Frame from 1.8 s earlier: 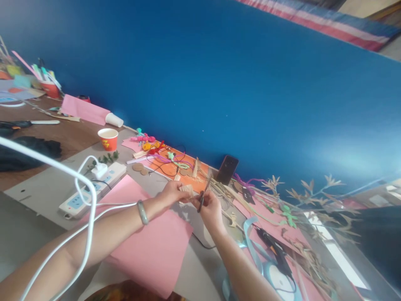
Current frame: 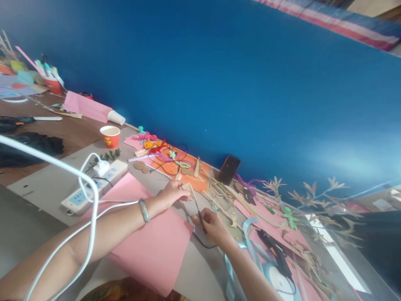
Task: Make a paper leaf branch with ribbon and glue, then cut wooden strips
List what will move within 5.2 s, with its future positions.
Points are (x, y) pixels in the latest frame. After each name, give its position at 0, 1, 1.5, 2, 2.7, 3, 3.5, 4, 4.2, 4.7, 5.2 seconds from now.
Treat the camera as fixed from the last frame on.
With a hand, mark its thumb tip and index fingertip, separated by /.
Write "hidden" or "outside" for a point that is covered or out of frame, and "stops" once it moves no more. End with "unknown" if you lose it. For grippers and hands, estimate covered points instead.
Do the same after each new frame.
black-handled scissors: (199, 213) (200, 213) (200, 212) (198, 214) (198, 214) (198, 214) (197, 214) (198, 215) (198, 215) (202, 218) (213, 207)
small brown cardboard piece: (187, 189) (189, 189) (189, 189) (189, 190) (190, 191) (191, 192) (191, 195) stops
left hand: (192, 193)/(189, 190) (194, 193)/(187, 188) (192, 193)/(188, 188) (191, 194)/(189, 190) (189, 195)/(186, 179) (191, 196)/(188, 183) (192, 201)/(190, 189) (193, 202)/(192, 200) (194, 198)/(192, 199) (195, 197)/(191, 197) (193, 195)/(189, 195)
right hand: (193, 218)/(204, 222) (194, 218)/(203, 223) (194, 216)/(203, 221) (193, 217)/(202, 224) (192, 218)/(202, 225) (192, 220)/(204, 225) (190, 218)/(202, 225) (192, 220)/(204, 228) (191, 221)/(203, 227) (197, 226)/(207, 230) (200, 214)/(211, 215)

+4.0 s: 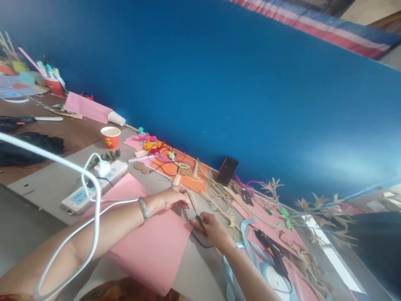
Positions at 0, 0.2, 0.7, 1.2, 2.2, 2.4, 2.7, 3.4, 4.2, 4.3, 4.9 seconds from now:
black-handled scissors: (197, 215) (196, 215) (201, 218) (212, 207) (204, 196) (201, 197) (203, 195) (206, 196) (202, 198) (202, 198) (208, 197)
left hand: (191, 202)/(191, 200) (193, 198)/(191, 199) (194, 197)/(190, 197) (192, 195)/(188, 195) (195, 198)/(191, 200) (195, 194)/(191, 200) (195, 192)/(191, 197) (194, 194)/(188, 197) (195, 197)/(188, 198) (195, 197)/(188, 200) (195, 200)/(190, 199)
right hand: (190, 219)/(202, 227) (190, 220)/(201, 227) (196, 225)/(205, 229) (199, 213)/(210, 214) (192, 201)/(202, 201) (190, 202)/(200, 202) (191, 200)/(200, 199) (193, 200)/(201, 202) (191, 202)/(200, 203) (191, 201)/(200, 202) (196, 199)/(203, 201)

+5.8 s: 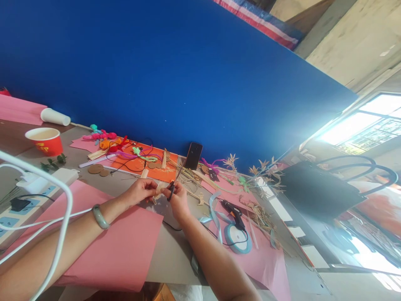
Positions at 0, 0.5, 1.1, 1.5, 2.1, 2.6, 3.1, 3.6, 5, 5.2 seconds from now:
small brown cardboard piece: (159, 191) (157, 194) (158, 194) (158, 195) (159, 191) (158, 190) (156, 195) (153, 196) (158, 185) (157, 182)

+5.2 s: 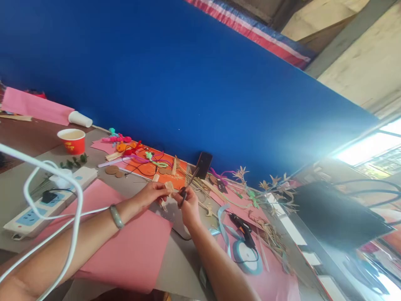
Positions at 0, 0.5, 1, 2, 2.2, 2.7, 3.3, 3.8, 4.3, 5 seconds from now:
black-handled scissors: (186, 189) (186, 194) (179, 210) (177, 209) (177, 210) (178, 210) (178, 212) (180, 218) (186, 215) (183, 215)
small brown cardboard piece: (169, 189) (162, 184) (165, 185) (165, 188) (166, 188) (165, 188) (165, 193) (167, 200) (170, 203) (171, 201)
left hand: (172, 190)/(168, 195) (168, 185)/(164, 187) (169, 187)/(164, 188) (171, 190)/(165, 191) (170, 190)/(166, 192) (170, 191)/(167, 193) (172, 198)/(170, 201) (174, 205)/(171, 207) (174, 197)/(171, 200) (174, 197)/(170, 199)
right hand: (174, 192)/(181, 194) (178, 195)/(184, 197) (174, 217)/(185, 218) (172, 216)/(181, 218) (172, 216)/(181, 218) (172, 215)/(184, 218) (171, 219)/(185, 219) (174, 224)/(187, 226) (180, 222)/(190, 223) (177, 222)/(190, 223)

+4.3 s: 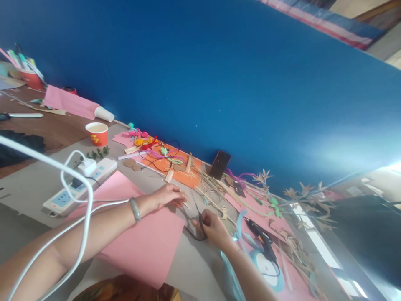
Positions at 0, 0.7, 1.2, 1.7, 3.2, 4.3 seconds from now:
black-handled scissors: (200, 215) (196, 215) (196, 215) (196, 215) (195, 215) (201, 197)
right hand: (193, 221)/(203, 224) (190, 221)/(203, 224) (192, 225)/(203, 225) (191, 226)/(203, 225) (191, 222)/(204, 223) (197, 206)/(205, 205)

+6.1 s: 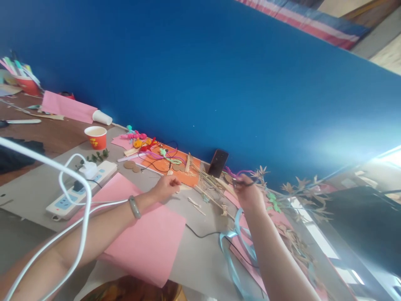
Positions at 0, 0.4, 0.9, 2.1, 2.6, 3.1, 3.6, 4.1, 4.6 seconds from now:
black-handled scissors: (229, 184) (197, 190) (197, 189) (203, 187) (201, 187) (219, 187) (200, 186) (199, 185) (202, 187)
small brown cardboard piece: (177, 186) (183, 191) (188, 190) (185, 192) (186, 194) (182, 188) (181, 188) (185, 188) (185, 192)
left hand: (179, 188)/(179, 186) (183, 190)/(185, 191) (185, 190)/(186, 189) (185, 191)/(182, 186) (187, 191)/(183, 191) (184, 191)/(183, 191) (185, 191)/(184, 190) (187, 186)/(183, 190) (186, 188)/(183, 188)

